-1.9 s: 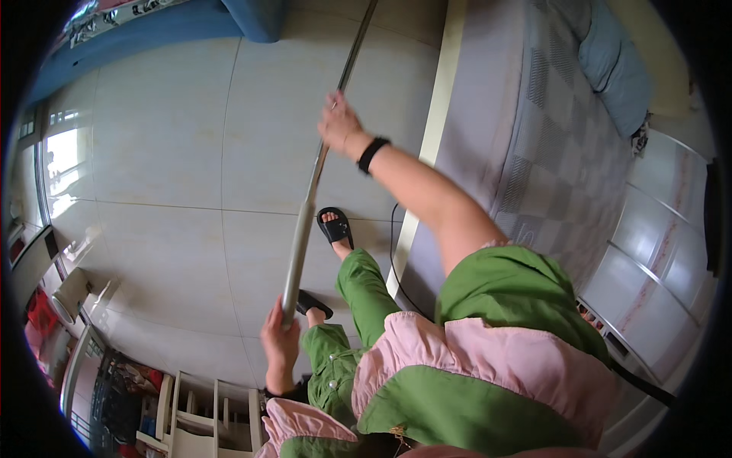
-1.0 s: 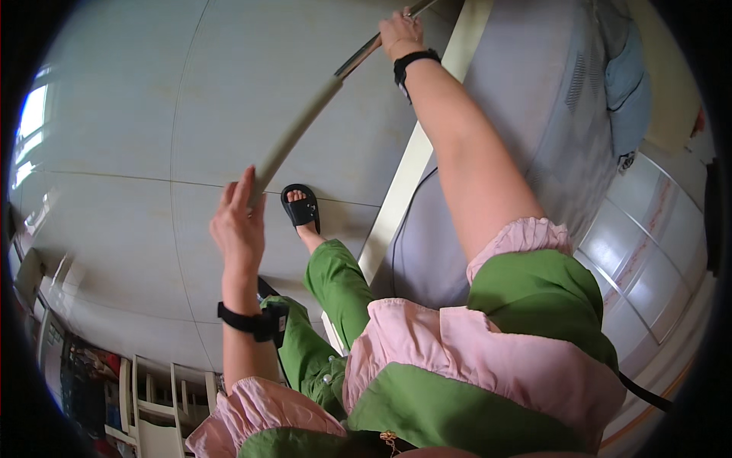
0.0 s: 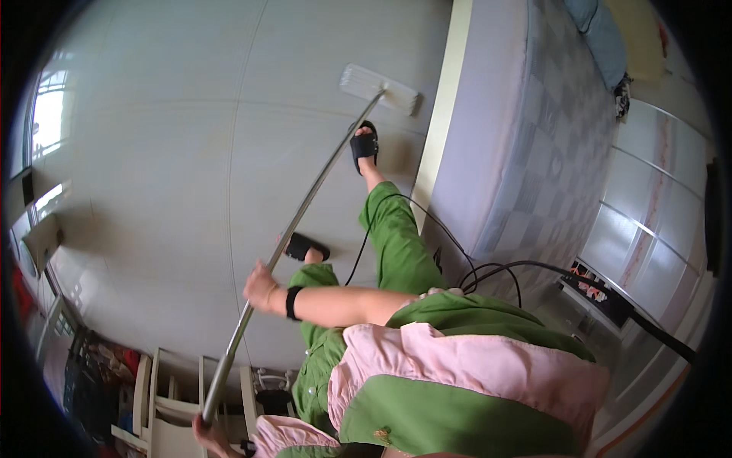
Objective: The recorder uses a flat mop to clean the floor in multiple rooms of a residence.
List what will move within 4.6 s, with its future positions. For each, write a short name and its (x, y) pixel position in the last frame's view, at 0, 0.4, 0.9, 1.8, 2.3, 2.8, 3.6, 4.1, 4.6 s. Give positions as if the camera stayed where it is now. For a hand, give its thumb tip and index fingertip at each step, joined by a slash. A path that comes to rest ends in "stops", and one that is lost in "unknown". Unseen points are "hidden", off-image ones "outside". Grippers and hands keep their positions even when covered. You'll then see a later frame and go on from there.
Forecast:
flat mop with long metal handle: (287, 237) (248, 302) (373, 68) (301, 344) (287, 362) (350, 155) (312, 374) (292, 376) (380, 208)
left hand: (209, 422)/(203, 414) outside (251, 286)/(239, 268) outside outside (342, 342)/(326, 338) (360, 455)/(356, 455) outside (356, 350)/(348, 351)
right hand: (257, 298)/(257, 294) (240, 383)/(243, 382) (347, 95)/(347, 100) (314, 392)/(314, 390) (303, 409)/(303, 408) (339, 144)/(345, 131) (332, 409)/(330, 404) (306, 404)/(304, 405) (366, 209)/(363, 205)

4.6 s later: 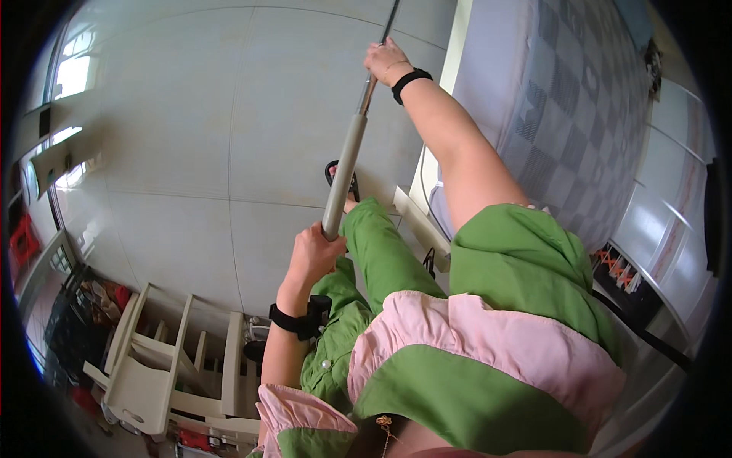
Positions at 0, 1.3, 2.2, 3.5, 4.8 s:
flat mop with long metal handle: (384, 40) (219, 323) (264, 294) (264, 234) (280, 249)
left hand: (342, 239)/(332, 242) (175, 444)/(172, 444) (197, 428)/(190, 428) (184, 424)/(175, 422) (239, 451)/outside
right hand: (374, 69)/(372, 68) (199, 358)/(201, 358) (244, 306)/(242, 300) (246, 236)/(249, 235) (283, 179)/(276, 174)

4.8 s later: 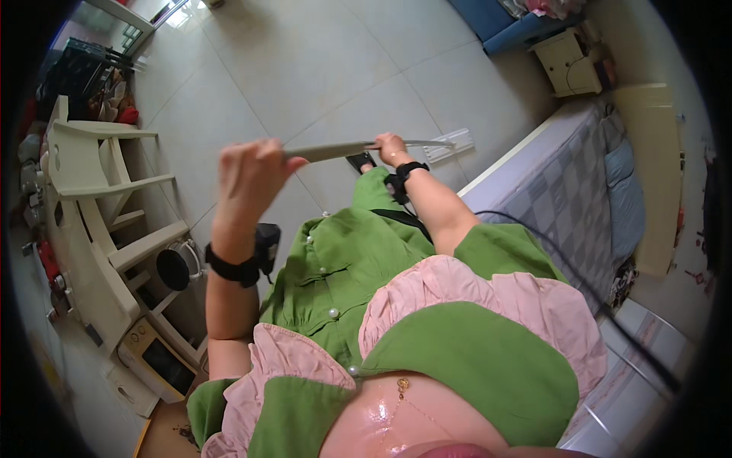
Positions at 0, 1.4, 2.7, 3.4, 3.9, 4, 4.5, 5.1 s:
flat mop with long metal handle: (398, 143) (364, 310) (261, 139) (295, 283) (262, 303) (252, 285) (184, 130) (147, 72)
left hand: (297, 165)/(271, 165) (475, 423)/(495, 422) (279, 261)/(276, 272) (415, 401)/(444, 394) outside outside (142, 247)/(148, 261) (128, 134)/(129, 146)
right hand: (376, 147)/(374, 143) (413, 340)/(408, 340) (289, 147)/(288, 151) (345, 301)/(347, 300) (316, 334)/(312, 334) (303, 325)/(298, 322) (213, 159)/(212, 156) (176, 87)/(177, 89)

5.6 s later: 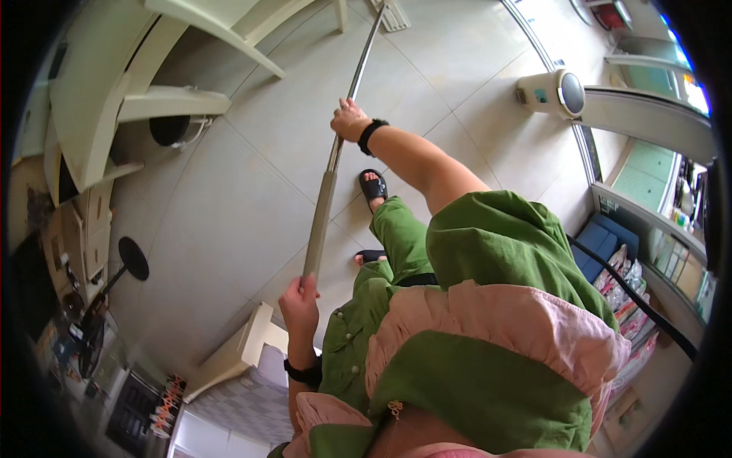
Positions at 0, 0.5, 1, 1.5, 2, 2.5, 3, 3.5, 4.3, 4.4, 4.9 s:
flat mop with long metal handle: (351, 97) (320, 217) (293, 341) (283, 358) (347, 267) (296, 256) (193, 286) (63, 318) (94, 270) (104, 286) (189, 369)
cream dining chair: (252, 23) (252, 23) (252, 23) (252, 23) (252, 23) (252, 23) (252, 23) (252, 23) (302, 4) (312, 12) (346, 72)
left hand: (312, 277)/(311, 283) (304, 386)/(308, 388) (355, 456)/(361, 456) outside (318, 411)/(315, 412) (269, 438)/(268, 438) outside unknown
right hand: (341, 130)/(341, 126) (324, 251)/(323, 248) (315, 366)/(314, 365) (310, 373)/(309, 373) (348, 282)/(347, 274) (298, 279)/(296, 274) (231, 287)/(212, 278) outside outside outside (457, 66)/(448, 59)

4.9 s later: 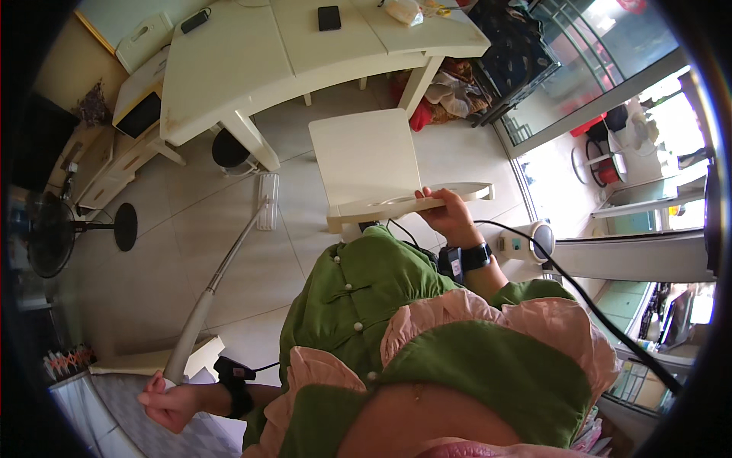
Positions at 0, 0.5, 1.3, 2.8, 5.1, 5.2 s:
flat mop with long metal handle: (223, 269) (207, 256) (267, 188) (346, 183) (257, 254) (251, 261)
cream dining chair: (377, 183) (399, 219) (487, 192) (490, 158) stops
left hand: (138, 396)/(157, 387) (91, 334)/(103, 329) (130, 272)/(146, 245) (180, 293)/(186, 300) (195, 330)/(198, 333) (202, 333)/(205, 336)
right hand: (434, 194)/(432, 191) (466, 253)/(467, 250) (567, 225)/(558, 216) (334, 194)/(335, 196) unknown

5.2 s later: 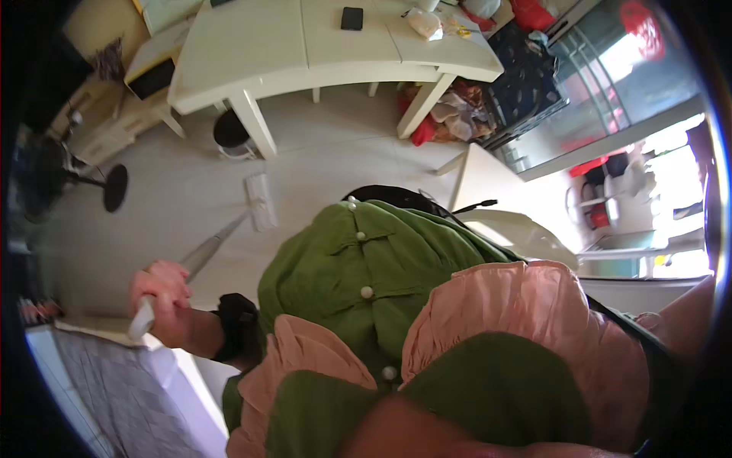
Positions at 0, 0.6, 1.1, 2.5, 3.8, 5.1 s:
flat mop with long metal handle: (226, 231) (220, 249) (212, 247) (210, 228) (340, 126) (285, 208)
left hand: (163, 295)/(167, 301) (202, 371)/(201, 361) (163, 366)/(170, 353) (164, 349)/(171, 340) (298, 150)/(293, 164) (251, 343)/(254, 335)
right hand: (660, 375)/(665, 362) (667, 276)/(668, 255) (672, 243)/(671, 220) unknown

